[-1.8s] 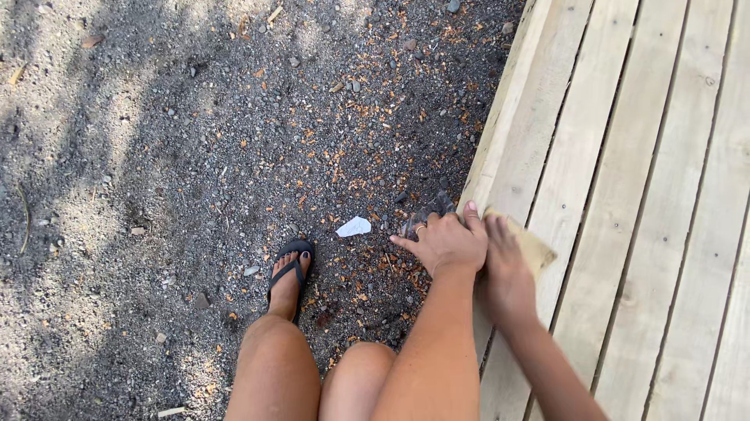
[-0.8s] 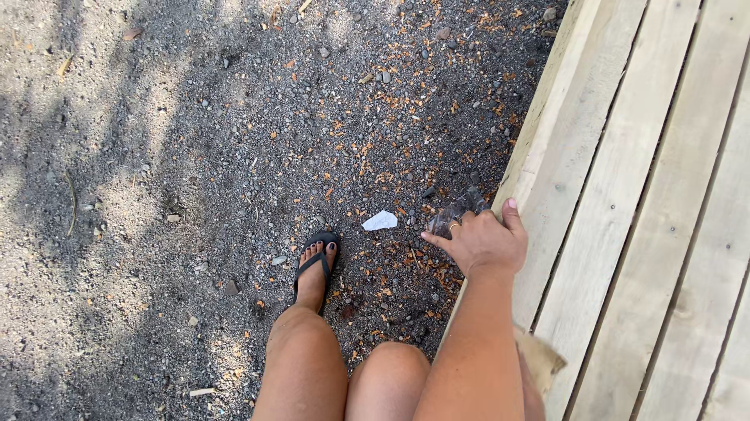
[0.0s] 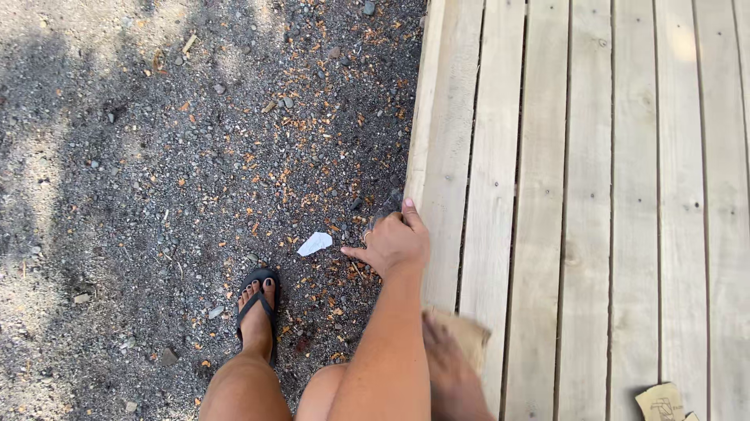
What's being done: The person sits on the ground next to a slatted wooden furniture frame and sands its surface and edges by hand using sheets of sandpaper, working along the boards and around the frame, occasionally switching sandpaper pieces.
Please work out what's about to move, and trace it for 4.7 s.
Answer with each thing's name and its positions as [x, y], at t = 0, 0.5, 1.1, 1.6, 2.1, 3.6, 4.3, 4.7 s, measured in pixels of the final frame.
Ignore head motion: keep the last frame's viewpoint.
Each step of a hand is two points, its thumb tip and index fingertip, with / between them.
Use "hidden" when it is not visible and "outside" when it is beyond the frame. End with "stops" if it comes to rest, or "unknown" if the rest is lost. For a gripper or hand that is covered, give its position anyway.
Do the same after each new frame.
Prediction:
folded tan sandpaper piece: [459, 336] [480, 82] [466, 338] [476, 142] [470, 211] [453, 349] [472, 114] [469, 290]
left hand: [407, 201]/[405, 225] [405, 204]/[406, 224] [405, 201]/[403, 226] [405, 201]/[400, 222] [405, 200]/[402, 222] [404, 200]/[401, 224] [402, 203]/[399, 225] [406, 215]/[379, 207]
right hand: [420, 357]/[412, 317] [450, 87]/[431, 61] [450, 355]/[421, 325] [451, 160]/[432, 127] [449, 236]/[428, 203] [428, 330]/[417, 294] [448, 125]/[433, 94] [449, 303]/[431, 274]

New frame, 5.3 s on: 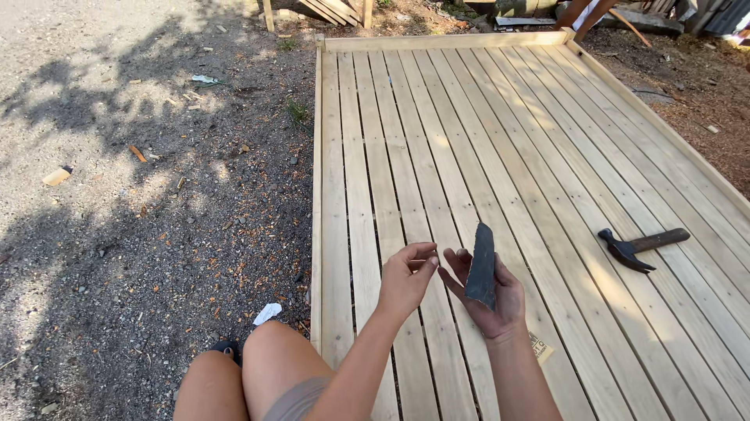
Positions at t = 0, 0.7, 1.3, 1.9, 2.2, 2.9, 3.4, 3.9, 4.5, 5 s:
folded tan sandpaper piece: [482, 267] [501, 276] [502, 273] [404, 317] [392, 335] [375, 223] [380, 233] [401, 329] [385, 193] [419, 319]
left hand: [435, 259]/[435, 246] [468, 248]/[474, 252] [462, 269]/[472, 253] [356, 296]/[355, 283] [324, 283]/[313, 273] [323, 260]/[319, 269] [324, 260]/[321, 272] stops
right hand: [498, 253]/[475, 248] [508, 267]/[495, 262] [508, 266]/[498, 262] [410, 333]/[402, 312] [373, 352]/[367, 326] [362, 229]/[355, 219] [364, 238]/[357, 225] [383, 339]/[374, 319] [368, 195]/[365, 188] [407, 334]/[398, 314]

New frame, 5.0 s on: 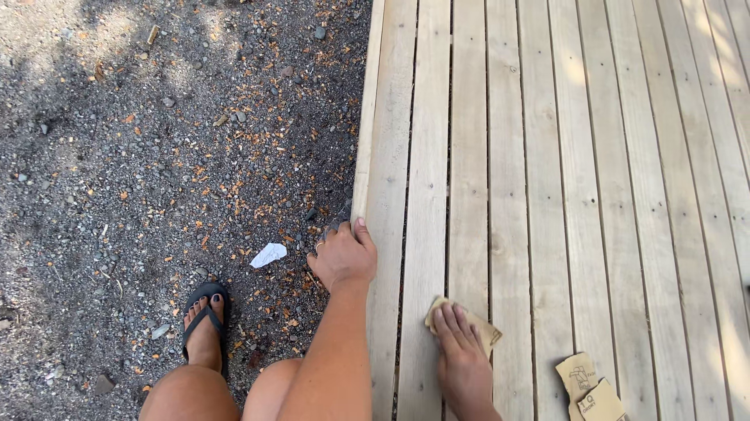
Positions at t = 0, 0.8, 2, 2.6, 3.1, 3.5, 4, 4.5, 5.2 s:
folded tan sandpaper piece: [466, 325] [460, 170] [462, 220] [455, 352] [435, 196] [446, 359] [478, 242] [501, 284] [479, 406]
left hand: [359, 222]/[351, 234] [356, 222]/[346, 230] [357, 222]/[345, 230] [355, 222]/[344, 229] [356, 222]/[344, 227] [357, 223]/[347, 231] [355, 222]/[338, 219] [425, 298]/[414, 261] [415, 290]/[409, 253]
right hand: [446, 338]/[439, 310] [446, 178]/[447, 160] [444, 230]/[448, 207] [438, 359]/[420, 332] [413, 204]/[403, 179] [437, 367]/[412, 337] [459, 259]/[447, 232] [486, 305]/[471, 273] [455, 393]/[443, 367]

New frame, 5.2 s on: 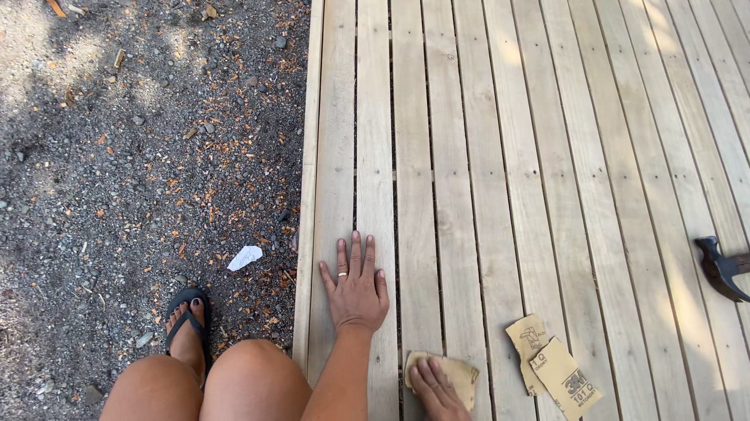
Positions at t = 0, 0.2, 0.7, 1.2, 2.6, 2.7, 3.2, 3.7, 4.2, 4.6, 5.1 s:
folded tan sandpaper piece: [446, 377] [438, 214] [438, 319] [606, 299] [596, 292] stops
tan sandpaper piece with printed drawing: [527, 338] [527, 338] [527, 338] [527, 338] [461, 143] [461, 131] [455, 130] [445, 183] [439, 214] [432, 191] [418, 250]
left hand: [378, 273]/[369, 238] [375, 276]/[367, 240] [375, 268]/[360, 234] [416, 329]/[417, 287] [380, 141]/[369, 110] [380, 145]/[365, 113] [372, 152]/[358, 119] [363, 193]/[346, 159] [388, 204]/[373, 172] [391, 202]/[376, 169] [386, 221]/[366, 188]
right hand: [426, 369]/[412, 345] [419, 235]/[406, 206] [421, 337]/[408, 306] [563, 313]/[582, 290] [429, 147]/[460, 121] [430, 137]/[461, 112] [419, 137]/[451, 109] [407, 189]/[433, 156] [424, 249]/[449, 221] [438, 206]/[444, 197] [418, 273]/[421, 244]

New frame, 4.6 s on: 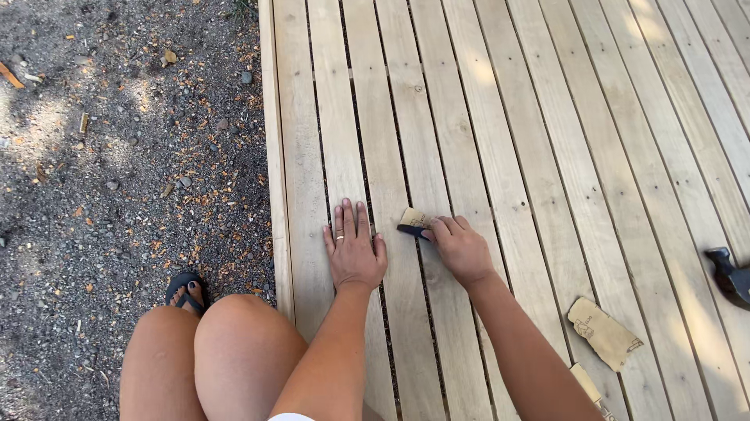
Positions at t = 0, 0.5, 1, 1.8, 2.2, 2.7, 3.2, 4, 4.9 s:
tan sandpaper piece with printed drawing: [417, 223] [412, 286] [407, 249] [429, 230] [431, 236] [427, 212] [429, 229] [431, 226] [425, 202]
left hand: [377, 236]/[357, 204] [375, 258]/[349, 227] [374, 251]/[354, 221] [378, 248]/[356, 217] stops
right hand: [427, 236]/[432, 225] [415, 308]/[415, 277] [426, 272]/[421, 250] [428, 242]/[434, 239] [427, 238]/[431, 234] [428, 236]/[434, 236] [427, 231]/[430, 226] [427, 230]/[432, 224] [423, 220]/[429, 219]

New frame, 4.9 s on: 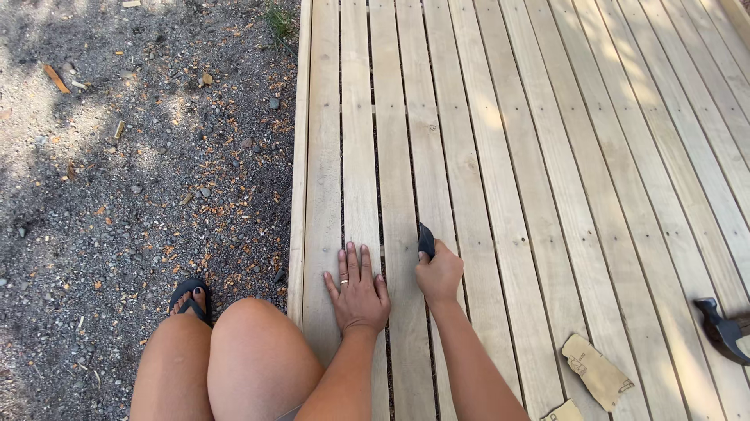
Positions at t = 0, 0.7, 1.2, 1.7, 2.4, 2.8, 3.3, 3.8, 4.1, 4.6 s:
folded tan sandpaper piece: [596, 371] [596, 371] [584, 360] [580, 337] [455, 399] [423, 235] [475, 219] [454, 272] [446, 185] [441, 145]
tan sandpaper piece with printed drawing: [425, 241] [505, 318] [502, 323] [500, 318] [508, 321] [508, 321] [508, 321] [508, 321] [508, 321] hidden
left hand: [379, 277]/[361, 247] [430, 313]/[422, 276] [472, 348]/[487, 311] [484, 345]/[498, 306] [410, 273]/[412, 256] [394, 228]/[389, 193] [440, 160]/[434, 111] [364, 249]/[351, 219] [366, 257]/[355, 220] [371, 250]/[360, 212]
right hand: [423, 258]/[428, 257] [497, 348]/[525, 319] [533, 371]/[571, 355] [568, 336]/[576, 334] [421, 366]/[425, 351] [415, 242]/[416, 244] [466, 237]/[470, 211] [407, 290]/[434, 255] [405, 203]/[432, 171] [419, 162]/[434, 144]

